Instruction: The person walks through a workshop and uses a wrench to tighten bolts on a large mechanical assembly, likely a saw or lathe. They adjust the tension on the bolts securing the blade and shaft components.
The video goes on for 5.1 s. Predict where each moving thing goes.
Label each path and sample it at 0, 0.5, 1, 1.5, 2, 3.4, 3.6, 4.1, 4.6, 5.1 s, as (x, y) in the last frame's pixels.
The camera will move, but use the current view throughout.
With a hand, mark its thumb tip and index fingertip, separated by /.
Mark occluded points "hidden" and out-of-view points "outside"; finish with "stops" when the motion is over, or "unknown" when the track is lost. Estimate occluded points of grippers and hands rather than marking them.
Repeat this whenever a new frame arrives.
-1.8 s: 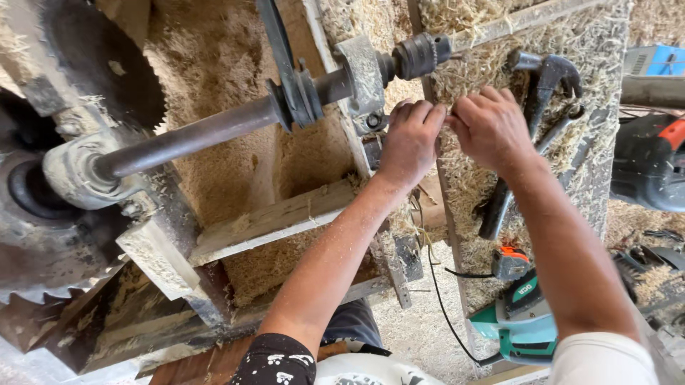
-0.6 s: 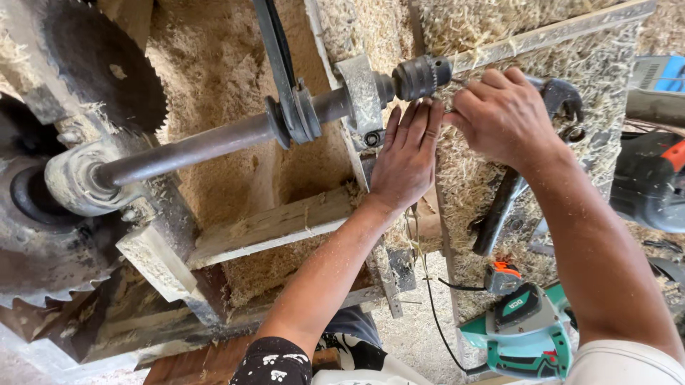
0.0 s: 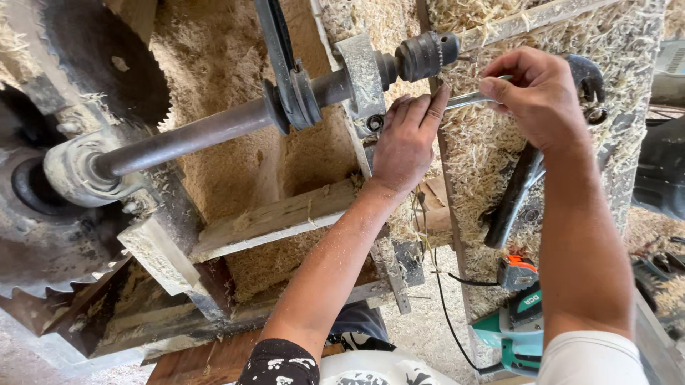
silver combination wrench: (445, 105) (448, 107) (436, 144) (431, 152) (448, 160) (449, 85) (449, 93) (453, 96) (447, 87) (449, 91)
left hand: (428, 117)/(442, 85) (435, 122)/(440, 95) (452, 138)/(436, 142) (446, 149)/(435, 148) (443, 144)/(435, 150) (437, 97)/(443, 75) (439, 97)/(449, 80) (445, 99)/(453, 87) (438, 94)/(448, 78) (443, 96)/(452, 83)
right hand: (484, 80)/(488, 80) (530, 72)/(510, 85) (513, 146)/(496, 170) (505, 138)/(489, 169) (495, 161)/(484, 161) (503, 48)/(481, 62) (504, 58)/(484, 70) (508, 63)/(489, 72) (496, 44)/(478, 56) (500, 59)/(483, 74)

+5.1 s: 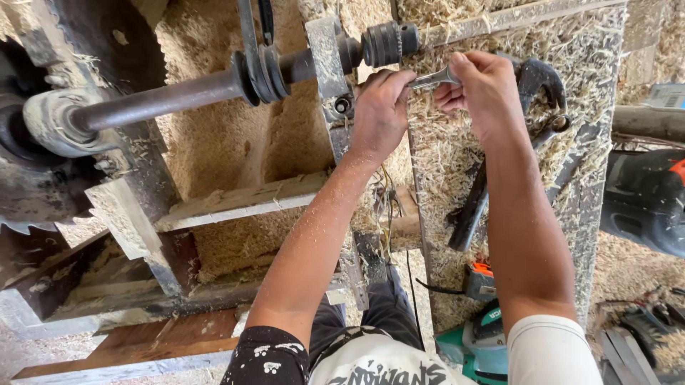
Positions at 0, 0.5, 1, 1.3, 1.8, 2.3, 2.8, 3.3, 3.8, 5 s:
silver combination wrench: (412, 84) (412, 79) (411, 96) (411, 105) (408, 104) (403, 142) (406, 142) (412, 129) (413, 88) (410, 87)
left hand: (408, 91)/(415, 77) (407, 86)/(410, 71) (411, 102)/(412, 88) (409, 106)/(412, 97) (413, 113)/(406, 110) (409, 148)/(401, 143) (412, 151)/(415, 132) (416, 139)/(421, 113) (409, 101)/(412, 74) (407, 91)/(408, 85)
right hand: (458, 55)/(443, 70) (457, 45)/(444, 65) (459, 74)/(446, 85) (455, 87)/(446, 94) (437, 95)/(443, 109) (422, 150)/(423, 160) (421, 143)/(427, 153) (433, 133)/(436, 139) (466, 57)/(449, 72) (456, 62)/(448, 87)

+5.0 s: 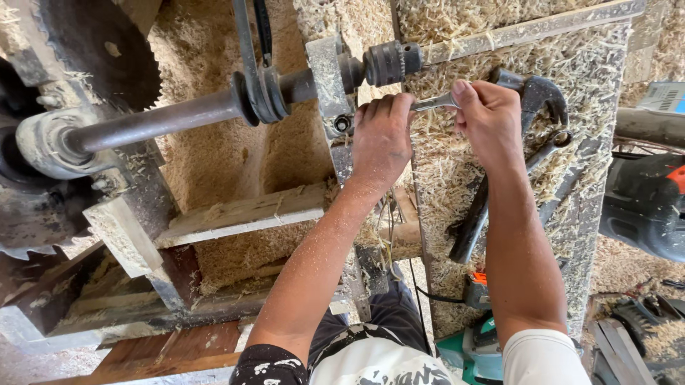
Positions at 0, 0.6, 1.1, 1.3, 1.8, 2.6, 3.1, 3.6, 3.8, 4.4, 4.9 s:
silver combination wrench: (413, 107) (410, 96) (400, 94) (404, 94) (405, 94) (416, 96) (410, 107) (406, 110) (413, 130) (416, 151) (421, 142)
left hand: (409, 111)/(410, 105) (395, 120)/(413, 94) (401, 139)/(403, 110) (394, 135)/(401, 111) (396, 129)/(397, 100) (409, 122)/(406, 88) (408, 128)/(404, 100) (400, 127)/(407, 93) (410, 137)/(408, 124) (415, 155)/(410, 142) (417, 164)/(421, 125)
right hand: (460, 84)/(451, 108) (451, 64)/(448, 85) (445, 59)/(446, 80) (452, 59)/(446, 74) (448, 49)/(450, 78) (469, 74)/(456, 98) (438, 115)/(464, 91) (439, 110)/(445, 98) (443, 144)/(452, 146) (436, 158)/(457, 141) (430, 153)/(431, 144)

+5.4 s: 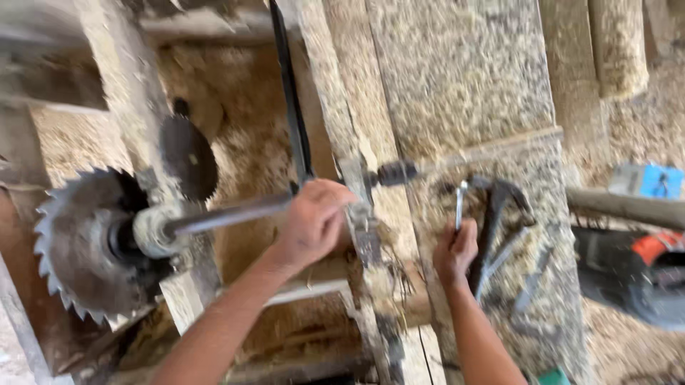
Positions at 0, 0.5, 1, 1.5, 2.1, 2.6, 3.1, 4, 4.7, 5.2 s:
silver combination wrench: (459, 212) (447, 211) (438, 209) (435, 205) (434, 207) (437, 214) (418, 150) (358, 113) (356, 113) (356, 105)
left hand: (340, 203)/(356, 200) (329, 150)/(356, 147) (326, 158)/(354, 147) (321, 149)/(333, 151) (336, 141)/(347, 142) (371, 101)/(371, 109) (343, 108)/(340, 106) (340, 145)/(330, 144) (343, 149)/(330, 147) (334, 51)/(298, 42)
right hand: (451, 219)/(454, 231) (440, 215)/(447, 222) (436, 213)/(443, 217) (434, 211)/(442, 213) (433, 211)/(441, 214) (434, 216)/(443, 218) (438, 158)/(441, 153) (362, 115)/(376, 97) (357, 113)/(372, 93) (355, 114)/(375, 88)

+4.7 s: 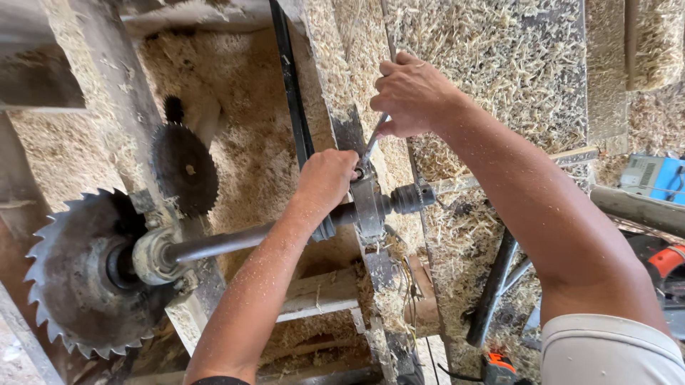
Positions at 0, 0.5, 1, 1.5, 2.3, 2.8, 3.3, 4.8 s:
silver combination wrench: (376, 135) (377, 128) (374, 135) (376, 134) (398, 151) (397, 144) (386, 142) (393, 148)
left hand: (360, 174)/(346, 171) (351, 64)/(310, 54) (352, 62)/(327, 68) stops
right hand: (377, 137)/(394, 113) (376, 140)/(398, 109) (376, 143)/(408, 114) (378, 142)/(399, 113) (393, 154)/(424, 145) (397, 148)/(423, 133) (393, 143)/(413, 122) (399, 155)/(432, 137)

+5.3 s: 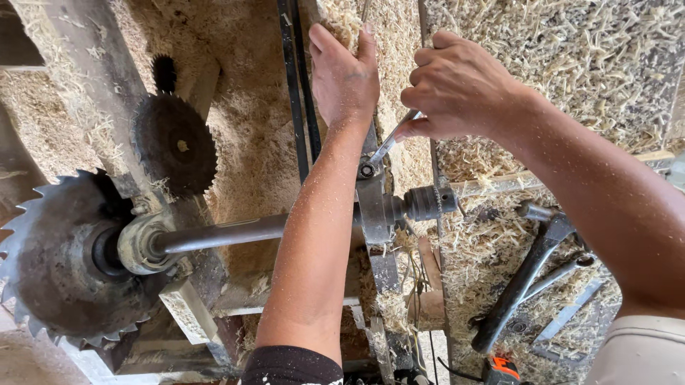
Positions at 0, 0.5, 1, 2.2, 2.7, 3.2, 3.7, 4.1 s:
silver combination wrench: (396, 133) (401, 139) (407, 152) (391, 129) (404, 137) (408, 155) (416, 155) (400, 138)
right hand: (399, 139)/(438, 108) (410, 146)/(454, 120) (403, 156)/(446, 150) (393, 138)/(433, 104) (411, 147)/(466, 119) (405, 159)/(456, 155) (423, 163)/(472, 159) (413, 147)/(463, 118)

